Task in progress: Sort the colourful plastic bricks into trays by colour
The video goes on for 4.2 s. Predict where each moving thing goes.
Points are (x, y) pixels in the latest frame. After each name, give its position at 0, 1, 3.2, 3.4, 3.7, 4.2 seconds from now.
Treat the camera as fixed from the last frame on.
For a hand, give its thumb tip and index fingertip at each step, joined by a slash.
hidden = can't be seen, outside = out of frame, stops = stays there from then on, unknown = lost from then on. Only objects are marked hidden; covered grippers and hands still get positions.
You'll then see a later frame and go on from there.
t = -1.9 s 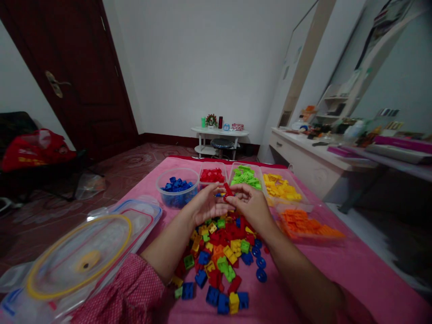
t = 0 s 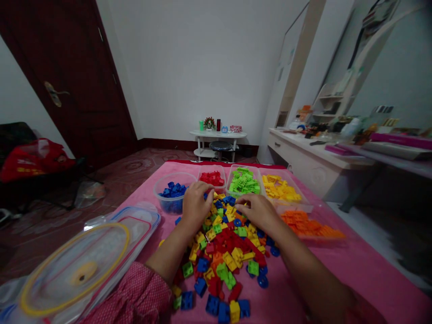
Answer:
flat yellow brick: hidden hidden (258, 185) (285, 182) hidden hidden
left hand: (213, 192)/(216, 191) (226, 213)/(226, 209) (229, 196)/(230, 203) (229, 199)/(229, 207) (232, 206)/(233, 210) (229, 214)/(234, 215)
right hand: (237, 206)/(236, 204) (239, 217)/(230, 211) (252, 187)/(254, 186) (280, 181)/(279, 178) (273, 185)/(271, 178) (240, 219)/(238, 216)

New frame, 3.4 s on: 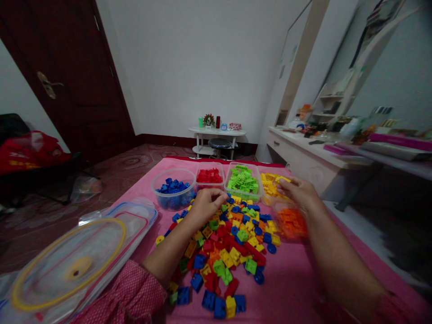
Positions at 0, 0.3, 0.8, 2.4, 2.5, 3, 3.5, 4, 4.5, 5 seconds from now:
orange brick: hidden hidden (236, 215) hidden (289, 213) hidden hidden hidden hidden hidden
red brick: hidden hidden hidden hidden hidden hidden hidden (227, 222) (229, 202) (210, 170)
left hand: (227, 195)/(227, 204) (230, 203)/(231, 207) (227, 211)/(232, 211) (225, 214)/(221, 217) (225, 214)/(221, 217) (224, 212)/(220, 216) (225, 216)/(223, 219) (217, 208)/(217, 211) (224, 186)/(236, 202) (215, 174)/(216, 157)
right hand: (278, 179)/(278, 176) (271, 183)/(270, 176) (238, 216)/(235, 213) unknown

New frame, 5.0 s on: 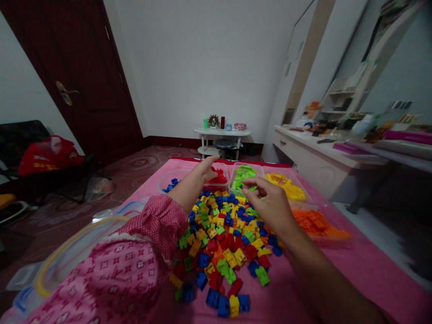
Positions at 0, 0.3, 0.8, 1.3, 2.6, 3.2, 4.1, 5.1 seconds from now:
left hand: (219, 174)/(220, 158) (227, 185)/(228, 186) (220, 201)/(226, 195) (228, 192)/(229, 191) (214, 187)/(219, 186) (222, 197)/(228, 195) (133, 207)/(135, 204) (229, 200)/(228, 199)
right hand: (245, 189)/(242, 183) (237, 206)/(231, 204) (237, 216)/(228, 207) (233, 205)/(229, 194) (243, 211)/(231, 193) (236, 214)/(231, 207) stops

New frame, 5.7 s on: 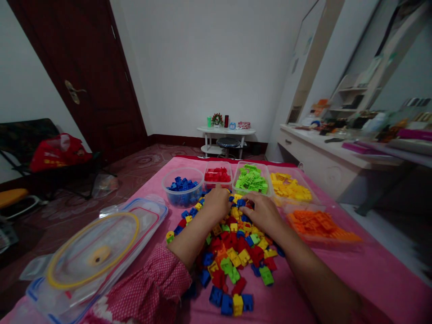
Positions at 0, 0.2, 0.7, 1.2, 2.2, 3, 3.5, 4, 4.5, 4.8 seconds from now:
yellow bricks: hidden hidden hidden hidden hidden (224, 200) (232, 196) (238, 191) (298, 181) hidden
left hand: (228, 201)/(227, 201) (234, 199)/(233, 203) (248, 194)/(246, 198) (208, 177)/(208, 172) (213, 206)/(222, 201) (224, 202)/(226, 202) (235, 199)/(232, 204) (238, 194)/(234, 197) (238, 196)/(235, 200) (236, 204)/(237, 204)
right hand: (243, 208)/(241, 202) (244, 204)/(241, 200) (244, 201)/(236, 187) (236, 208)/(229, 202) (234, 209)/(231, 207) (233, 207)/(230, 200) (231, 203)/(228, 192) (233, 197)/(232, 187) (292, 184)/(298, 170) (267, 194)/(262, 190)

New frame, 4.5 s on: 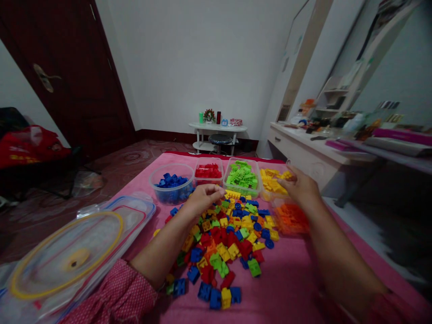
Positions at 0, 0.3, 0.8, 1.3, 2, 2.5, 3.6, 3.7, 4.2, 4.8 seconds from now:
left hand: (228, 191)/(225, 196) (227, 200)/(227, 199) (220, 211)/(224, 203) (233, 198)/(228, 188) (215, 181)/(215, 179) (201, 201)/(204, 199) (215, 199)/(216, 200) (215, 198)/(216, 199) (219, 198)/(220, 198) (224, 192)/(222, 192)
right hand: (280, 179)/(286, 166) (256, 190)/(252, 186) (251, 211)/(244, 202) (224, 207)/(220, 198) (207, 223)/(200, 212) (228, 220)/(222, 224) (239, 210)/(229, 204) (239, 216)/(234, 213) (230, 214)/(225, 200) (231, 218)/(226, 209)

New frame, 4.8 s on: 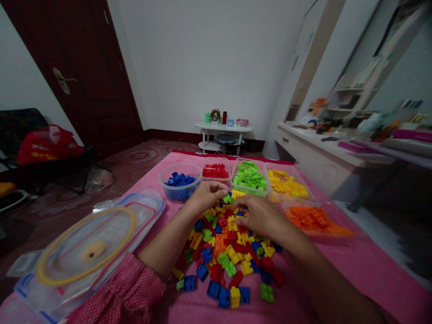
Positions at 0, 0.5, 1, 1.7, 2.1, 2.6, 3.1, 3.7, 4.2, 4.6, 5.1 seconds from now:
green brick: (227, 198) (230, 199) (241, 193) hidden hidden hidden hidden hidden hidden hidden hidden
green brick: hidden hidden hidden (218, 203) (230, 198) hidden hidden hidden hidden hidden hidden
left hand: (232, 191)/(230, 192) (233, 194)/(232, 194) (229, 194)/(231, 191) (211, 198)/(218, 192) (228, 197)/(228, 193) (216, 205)/(221, 199) (217, 206)/(221, 200) (234, 199)/(232, 186) (219, 183)/(219, 177) (215, 180)/(218, 176) (212, 177)/(216, 175)
right hand: (239, 218)/(234, 209) (233, 202)/(229, 196) (241, 196)/(239, 190) (236, 207)/(226, 204) (229, 204)/(224, 188) (241, 206)/(235, 200) (236, 206)/(230, 198) (237, 203)/(227, 198) (246, 191)/(246, 172) (251, 189)/(242, 181) (249, 171)/(243, 165)

